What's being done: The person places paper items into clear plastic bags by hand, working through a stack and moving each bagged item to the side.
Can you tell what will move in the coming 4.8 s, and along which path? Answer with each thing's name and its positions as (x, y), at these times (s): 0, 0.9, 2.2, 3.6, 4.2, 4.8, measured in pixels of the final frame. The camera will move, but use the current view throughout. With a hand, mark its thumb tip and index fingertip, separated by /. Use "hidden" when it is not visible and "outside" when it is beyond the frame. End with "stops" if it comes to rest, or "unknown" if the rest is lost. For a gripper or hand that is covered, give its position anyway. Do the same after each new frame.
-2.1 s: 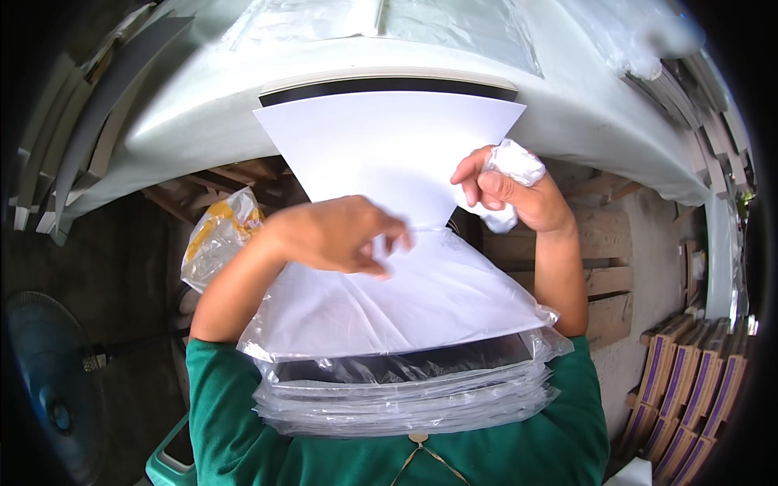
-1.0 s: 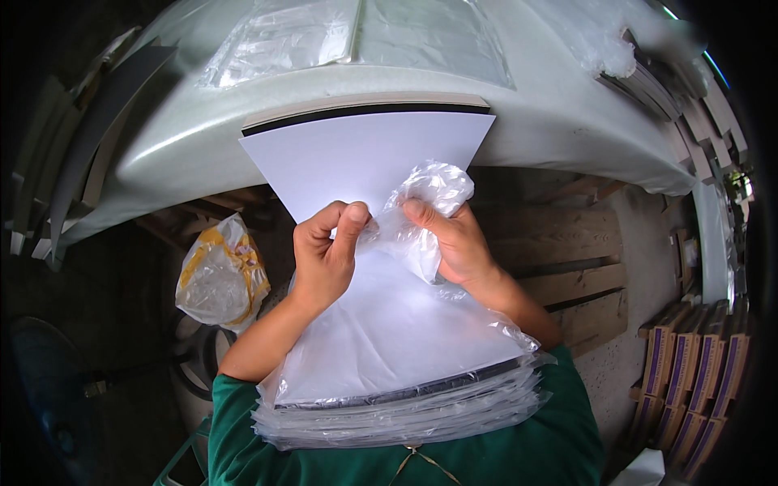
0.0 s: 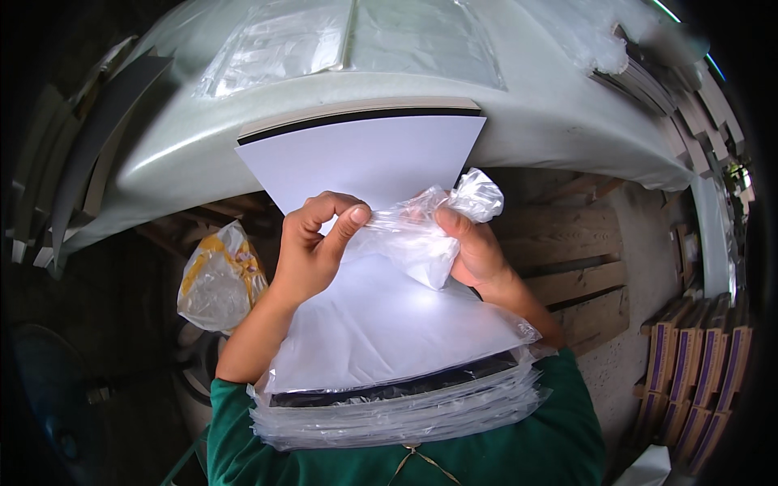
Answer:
bunch of clear plastic bags: (447, 225) (484, 231) (470, 235) (418, 220) (417, 225) (415, 233)
black and white paper set: (365, 164) (365, 164) (369, 265) (389, 342) stops
clear plastic bag: (401, 228) (368, 236) (368, 272) (389, 352) stops
left hand: (362, 210)/(363, 219) (246, 209)/(274, 203) (288, 241)/(297, 236) (374, 206)/(370, 208) (391, 237)/(385, 220) (376, 214)/(375, 217)
right hand: (441, 213)/(420, 197) (486, 234)/(470, 224) (460, 252)/(450, 238) (420, 202)/(407, 189) (413, 215)/(404, 206) (418, 217)/(406, 199)

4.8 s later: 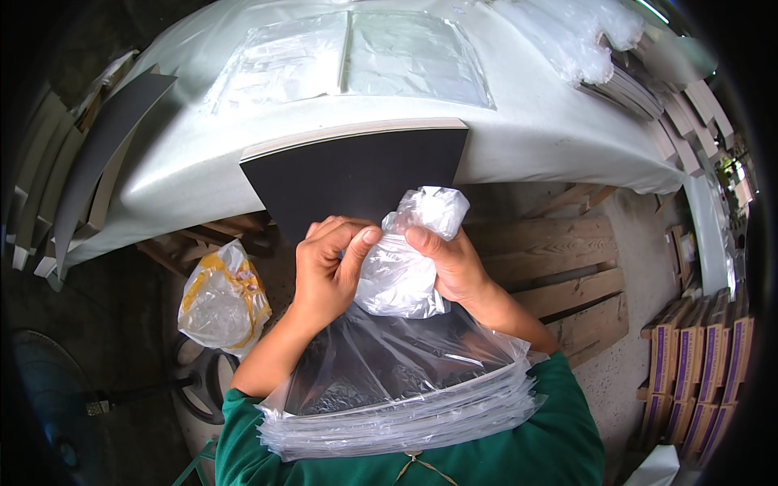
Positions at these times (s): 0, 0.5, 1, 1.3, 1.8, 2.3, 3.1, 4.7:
bunch of clear plastic bags: (411, 249) (484, 243) (511, 215) (453, 232) (546, 270) (442, 245) (415, 210) (464, 244)
black and white paper set: (353, 182) (353, 182) (353, 182) (358, 202) (376, 300) (386, 312) (391, 339) (391, 339)
clear plastic bag: hidden (371, 255) (409, 258) (364, 191) (385, 289) (387, 315) (391, 344) (391, 344)
left hand: (374, 232)/(373, 235) (269, 224)/(296, 245) (298, 294)/(317, 289) (263, 222)/(261, 197) (281, 285)/(291, 280) (312, 277)/(313, 276) (394, 238)/(373, 221) (267, 232)/(282, 232)
right hand: (413, 234)/(402, 217) (479, 245)/(470, 227) (526, 227)/(470, 182) (500, 166)/(501, 146) (519, 285)/(515, 261) (434, 255)/(431, 254) (405, 207)/(394, 199) (483, 253)/(457, 238)

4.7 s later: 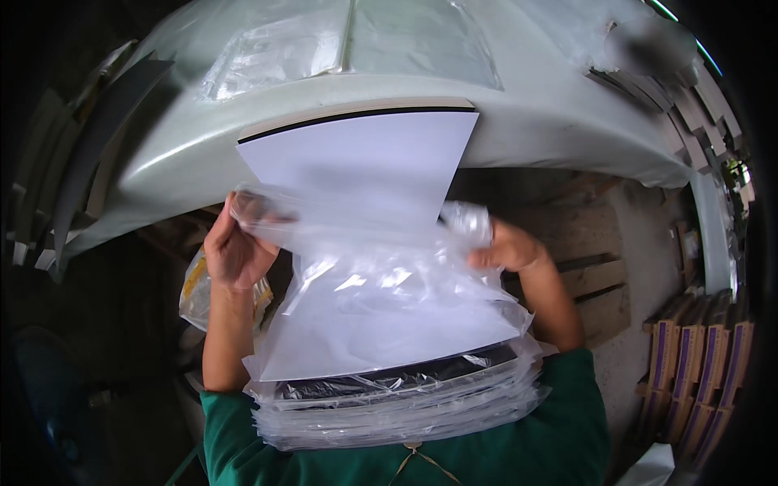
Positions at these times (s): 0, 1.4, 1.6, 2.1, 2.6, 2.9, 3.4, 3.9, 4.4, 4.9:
bunch of clear plastic bags: (467, 228) (448, 221) (507, 201) (409, 197) (404, 214) (409, 207) (412, 209) (413, 220) (451, 220) (512, 184)
black and white paper set: (365, 164) (387, 299) (387, 315) (382, 328) stops
clear plastic bag: (359, 241) (388, 303) (388, 319) (384, 336) stops
clear plastic bag: hidden hidden hidden hidden hidden hidden hidden hidden (380, 223) (414, 251)
left hand: (261, 217)/(277, 216) (310, 259)/(311, 258) (317, 258)/(317, 255) (377, 209)/(372, 209) (354, 191)/(361, 198) (361, 210)/(357, 213) (375, 214)/(367, 212) (367, 215)/(358, 227) (332, 190)/(350, 205) (321, 299)/(331, 290)
right hand: (487, 238)/(460, 222) (442, 230)/(444, 224) (516, 174)/(490, 162) (409, 197)/(396, 187) (406, 199)/(397, 188) (419, 185)/(410, 177) (424, 195)/(412, 181) (419, 205)/(408, 197) (432, 234)/(423, 208) (496, 179)/(483, 179)

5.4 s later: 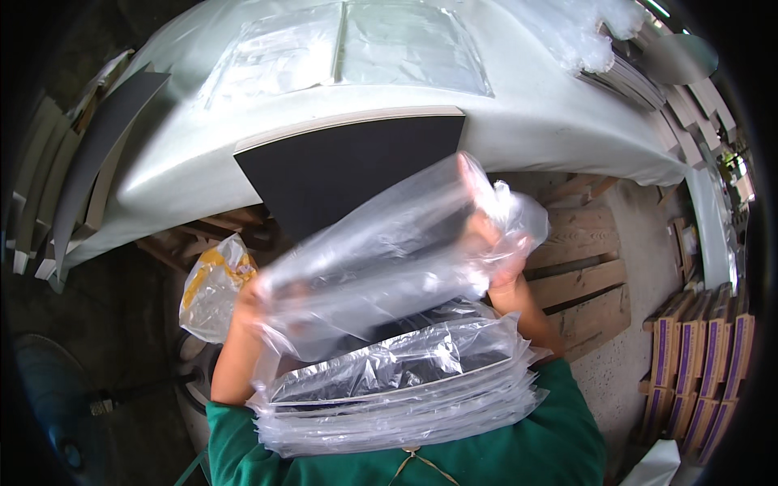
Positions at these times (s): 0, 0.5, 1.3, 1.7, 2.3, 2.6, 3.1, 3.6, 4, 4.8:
bunch of clear plastic bags: (511, 219) (466, 178) (548, 251) (443, 240) (467, 212) (419, 169) (410, 219) (406, 214) (409, 221) (410, 228)
black and white paper set: (353, 173) (349, 188) (384, 306) (380, 309) (385, 333) stops
clear plastic bag: (383, 261) (346, 184) (389, 295) (381, 314) (385, 338) stops
left hand: (254, 307)/(291, 289) (242, 199)/(244, 180) (293, 298)/(300, 292) (302, 267)/(306, 266) (433, 270)/(428, 245) (380, 214)/(377, 210) (383, 216)/(379, 204) (369, 208)/(366, 204) (368, 207)/(364, 214) (365, 206)/(369, 204)
right hand: (498, 225)/(471, 203) (483, 177)/(461, 139) (506, 270)/(497, 251) (431, 248)/(427, 244) (497, 144)/(411, 117) (453, 182)/(445, 174) (403, 190)/(402, 178) (397, 209)/(394, 185) (395, 211)/(394, 192) (414, 212)/(412, 205)

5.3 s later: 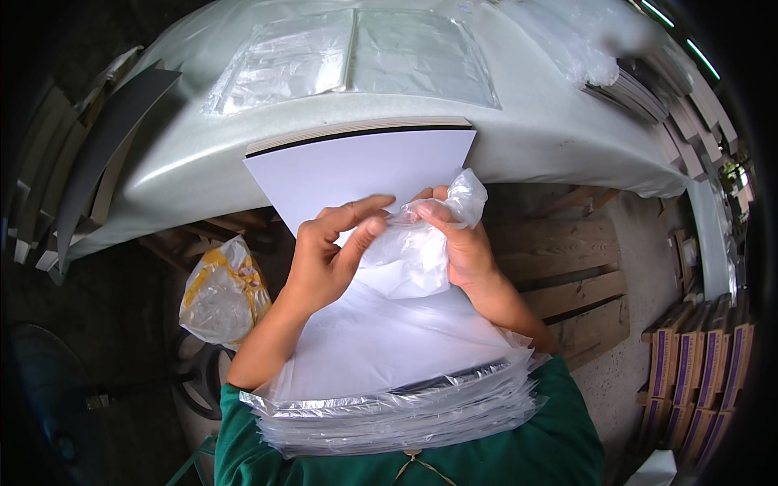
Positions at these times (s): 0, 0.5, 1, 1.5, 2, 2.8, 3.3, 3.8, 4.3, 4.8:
bunch of clear plastic bags: (425, 237) (457, 225) (487, 239) (517, 213) (469, 209) (453, 254) (479, 231) (420, 225) (420, 217) (424, 230)
black and white paper set: (360, 174) (360, 174) (360, 174) (360, 174) (377, 206) (367, 323) (391, 345) stops
clear plastic bag: hidden (404, 250) (364, 250) (409, 255) (364, 201) (368, 330) (391, 351) stops
left hand: (384, 219)/(383, 218) (360, 205)/(362, 215) (248, 224)/(279, 227) (301, 277)/(316, 282) (252, 207)/(246, 204) (302, 274)/(307, 268) (343, 265)/(338, 258) (373, 219)/(375, 221) (403, 250)/(385, 219) (377, 219)/(372, 218)
right hand: (424, 210)/(422, 207) (439, 227)/(435, 221) (483, 247)/(470, 231) (499, 238)/(470, 186) (479, 183)/(466, 149) (442, 260)/(432, 253) (492, 207)/(430, 174) (409, 204)/(404, 195) (409, 211)/(406, 194) (408, 228)/(407, 205)

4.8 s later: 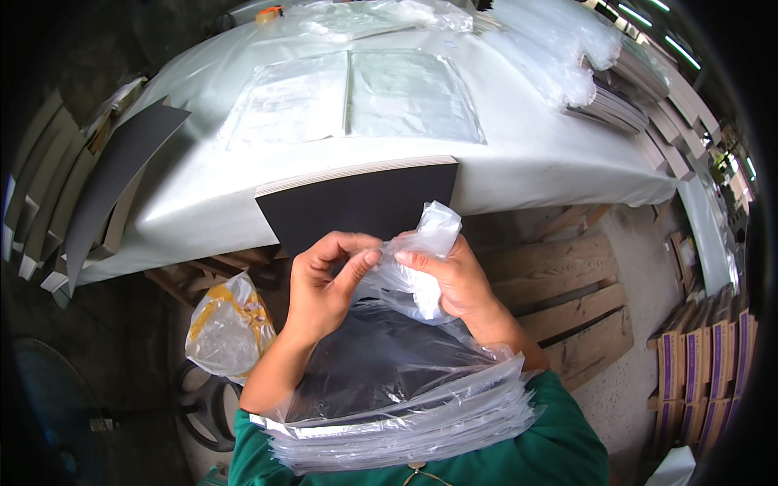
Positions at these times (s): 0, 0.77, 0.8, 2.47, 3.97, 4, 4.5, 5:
bunch of clear plastic bags: (419, 261) (420, 263) (418, 266) (508, 212) (470, 280) (466, 281) (483, 248) (399, 238)
black and white paper set: (355, 209) (355, 209) (355, 209) (355, 209) (374, 314) (372, 312) (379, 329) (392, 345)
clear plastic bag: hidden hidden hidden (433, 277) (374, 317) (372, 315) (379, 332) (393, 350)
left hand: (377, 253)/(373, 253) (383, 266)/(363, 273) (383, 266)/(362, 274) (323, 343)/(328, 334) (295, 308)/(303, 300) (296, 305)/(303, 298) (324, 310)/(313, 307) (380, 240)/(376, 263)
right hand: (406, 260)/(403, 240) (405, 255)/(403, 242) (404, 257)/(401, 244) (480, 222)/(466, 214) (463, 293)/(451, 283) (455, 292)/(444, 284) (477, 235)/(453, 229) (403, 250)/(389, 241)

